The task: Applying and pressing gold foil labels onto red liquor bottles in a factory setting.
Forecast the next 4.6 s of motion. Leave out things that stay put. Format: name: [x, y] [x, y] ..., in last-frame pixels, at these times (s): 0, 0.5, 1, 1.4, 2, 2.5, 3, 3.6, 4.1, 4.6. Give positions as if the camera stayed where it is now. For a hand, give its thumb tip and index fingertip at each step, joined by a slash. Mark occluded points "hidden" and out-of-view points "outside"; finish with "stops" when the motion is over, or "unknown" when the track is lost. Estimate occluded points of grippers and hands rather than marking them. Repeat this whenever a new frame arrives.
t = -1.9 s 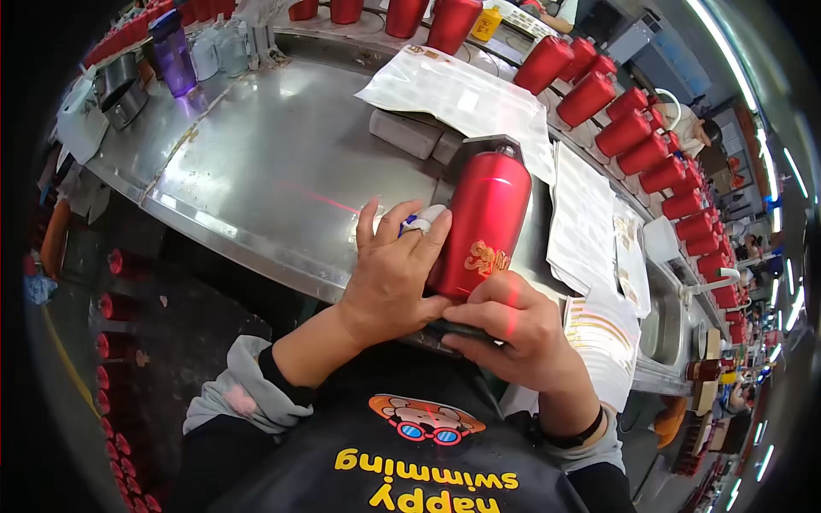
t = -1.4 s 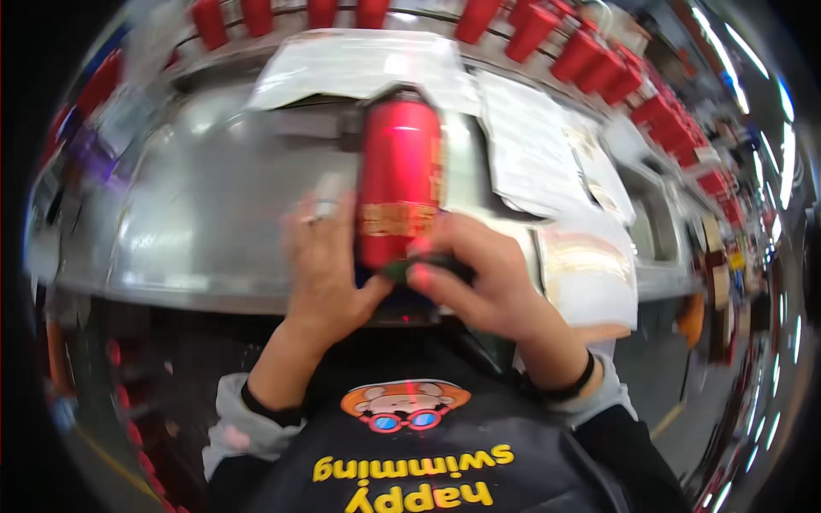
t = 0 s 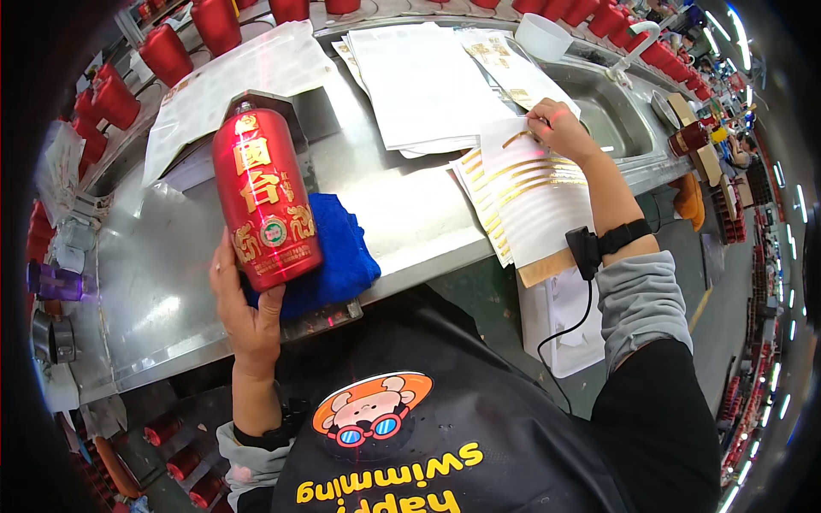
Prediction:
thin gold foil strip: [517, 137] [522, 125] [515, 118] [314, 268] [306, 266] [320, 262] [316, 262] [337, 255] stops
left hand: [281, 282]/[226, 231] [287, 281]/[230, 231] [321, 280]/[250, 226] [296, 287]/[288, 281] [262, 273]/[248, 263] unknown
right hand: [525, 125]/[525, 126] [528, 123]/[528, 121] [526, 119]/[532, 124] [323, 277]/[323, 261] [326, 269]/[332, 258] [334, 261]/[342, 254] [332, 262]/[340, 255] [357, 238]/[374, 246] [366, 252]/[387, 251] [376, 245]/[397, 245]

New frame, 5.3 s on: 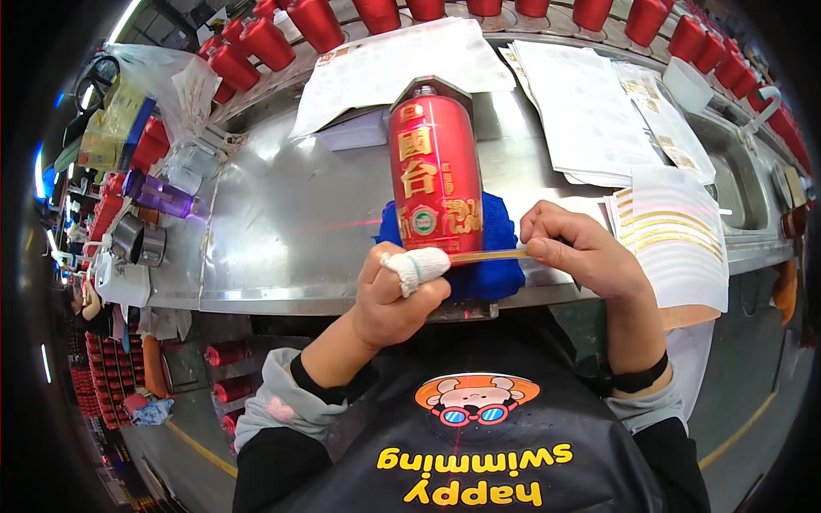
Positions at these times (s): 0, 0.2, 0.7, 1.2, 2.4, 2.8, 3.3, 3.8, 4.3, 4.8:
thin gold foil strip: [480, 256] [488, 254] [488, 254] [485, 255] [484, 253] [468, 255] [462, 256] [476, 252] [464, 256] [452, 261]
left hand: [436, 292]/[441, 295] [435, 284]/[448, 284] [440, 281]/[458, 280] [437, 283]/[452, 284] [444, 287]/[464, 283] [432, 286]/[446, 285] [431, 286]/[437, 289] [447, 283]/[466, 278] [450, 276]/[468, 283] [433, 268]/[414, 234]
right hand: [529, 250]/[544, 259] [527, 240]/[539, 254] [531, 255]/[552, 262] [527, 253]/[548, 260] [504, 255]/[526, 259] [494, 253]/[514, 256] [483, 255]/[503, 253] [485, 250]/[503, 251] [508, 248]/[514, 248] [548, 235]/[531, 208]

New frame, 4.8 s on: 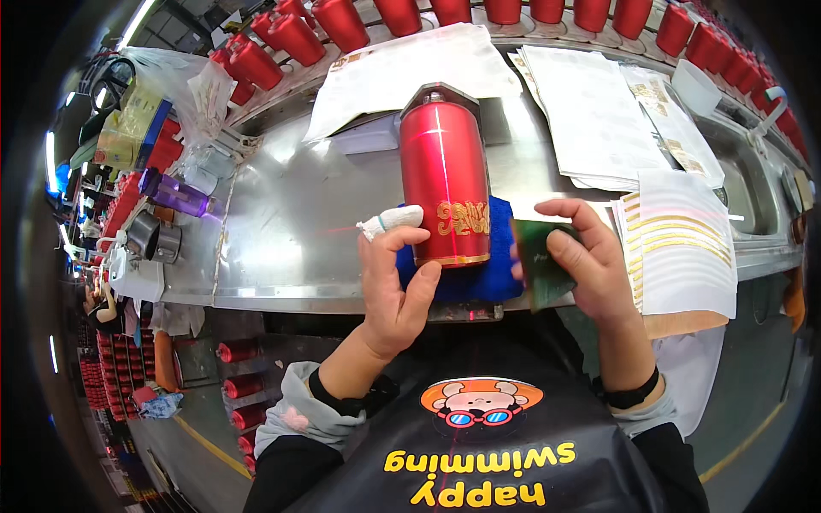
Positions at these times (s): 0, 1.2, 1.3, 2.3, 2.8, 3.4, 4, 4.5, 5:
dark green scraper card: [545, 262] [521, 275] [521, 275] [521, 276] [517, 281] hidden hidden hidden [546, 251]
left hand: [439, 269]/[421, 235] [447, 254]/[436, 214] [447, 253]/[437, 212] [448, 260]/[429, 206] [450, 263]/[430, 207] [449, 265]/[426, 206] [458, 261]/[429, 207] [459, 262]/[430, 207] [461, 269]/[435, 213]
right hand: [552, 238]/[536, 211] [516, 268]/[513, 239] [516, 267]/[513, 239] [515, 266]/[510, 241] [514, 271]/[507, 248] [532, 256]/[516, 240] [481, 253]/[492, 239] [485, 252]/[493, 238] [545, 244]/[534, 209]

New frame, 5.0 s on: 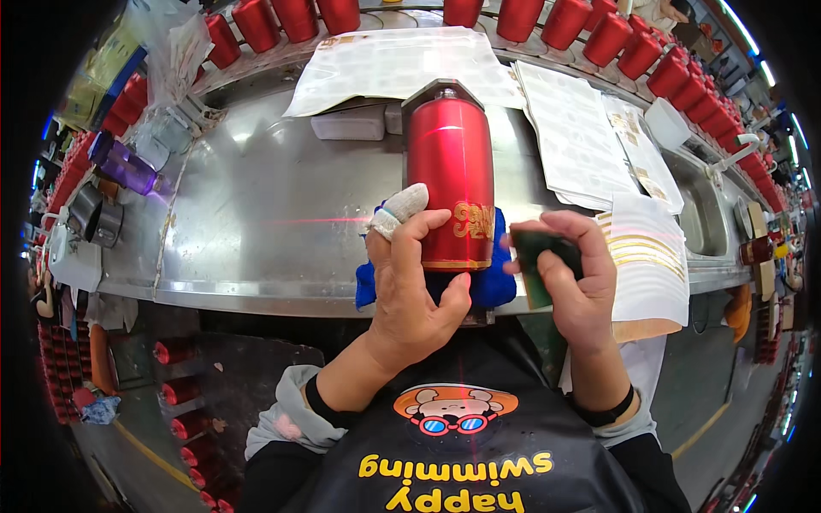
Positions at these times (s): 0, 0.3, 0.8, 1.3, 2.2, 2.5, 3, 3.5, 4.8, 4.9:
dark green scraper card: [544, 262] [513, 291] [508, 288] [506, 290] [513, 286] [508, 286] [508, 283] [513, 281] [492, 287] [491, 288]
left hand: [456, 274]/[443, 214] [452, 273]/[438, 214] [444, 275]/[435, 245] [453, 279]/[446, 256] [455, 270]/[456, 259] [448, 273]/[445, 262] [452, 274]/[449, 256] [437, 270]/[433, 263] [421, 265]/[413, 255] [417, 262]/[409, 253]
right hand: [545, 254]/[541, 221] [516, 281]/[511, 254] [508, 274]/[505, 251] [509, 276]/[508, 254] [514, 271]/[514, 248] [509, 271]/[510, 250] [510, 269]/[509, 246] [514, 266]/[514, 245] [496, 268]/[494, 240] [496, 268]/[495, 244]

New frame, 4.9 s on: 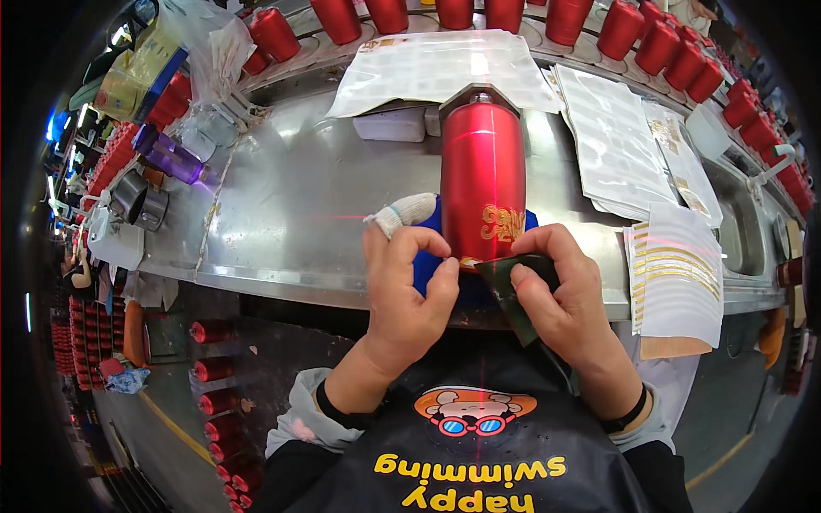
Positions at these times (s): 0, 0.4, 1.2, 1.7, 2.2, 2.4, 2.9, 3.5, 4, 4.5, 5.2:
dark green scraper card: [517, 291] [517, 292] [517, 291] [518, 290] [518, 289] [519, 290] [525, 291] [539, 290] stops
left hand: [447, 262]/[440, 252] [457, 256]/[448, 249] [455, 254]/[446, 245] [451, 263]/[442, 249] [453, 258]/[443, 248] [452, 255]/[444, 247] [451, 286]/[459, 262] [445, 288]/[450, 256] [453, 285]/[457, 263] [449, 278]/[449, 251] [460, 266]/[451, 247]
right hand: [523, 272]/[523, 248] [524, 271]/[525, 250] [523, 272]/[524, 252] [523, 272]/[524, 251] [524, 273]/[525, 253] [524, 273]/[524, 253] [530, 273]/[531, 254] [543, 275]/[547, 256] [541, 278]/[543, 258] [538, 280]/[540, 255] [535, 279]/[537, 255]

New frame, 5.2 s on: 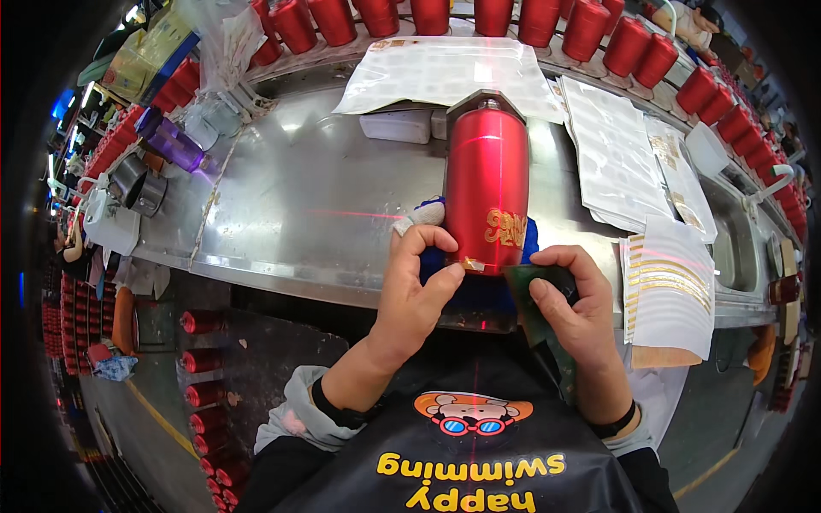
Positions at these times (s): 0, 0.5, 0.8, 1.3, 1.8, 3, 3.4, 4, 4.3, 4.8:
red liquor bottle with gold lettering: [486, 190] [488, 190] [487, 189] [489, 189] [505, 196] [500, 191] [488, 194] [473, 185] [483, 189] [490, 193]
dark green scraper card: [538, 296] [537, 295] [537, 293] [535, 297] [547, 288] [606, 340] [730, 387] hidden hidden hidden
thin gold foil strip: [475, 267] [483, 269] [488, 269] [476, 269] [506, 270] [577, 272] [727, 339] hidden hidden hidden
left hand: [460, 268]/[452, 250] [469, 267]/[452, 248] [471, 267]/[453, 244] [473, 271]/[465, 244] [346, 278]/[345, 267] [471, 251]/[434, 175] [461, 259]/[426, 189] [436, 244]/[410, 183] [445, 249]/[417, 187] [463, 264]/[422, 193]
right hand: [533, 284]/[536, 261] [536, 282]/[538, 260] [535, 280]/[535, 256] [532, 286]/[530, 261] [547, 278]/[546, 254] [600, 287]/[585, 287] [767, 379]/[750, 363] [705, 408]/[710, 414] [719, 400]/[720, 396] [691, 285]/[680, 270]

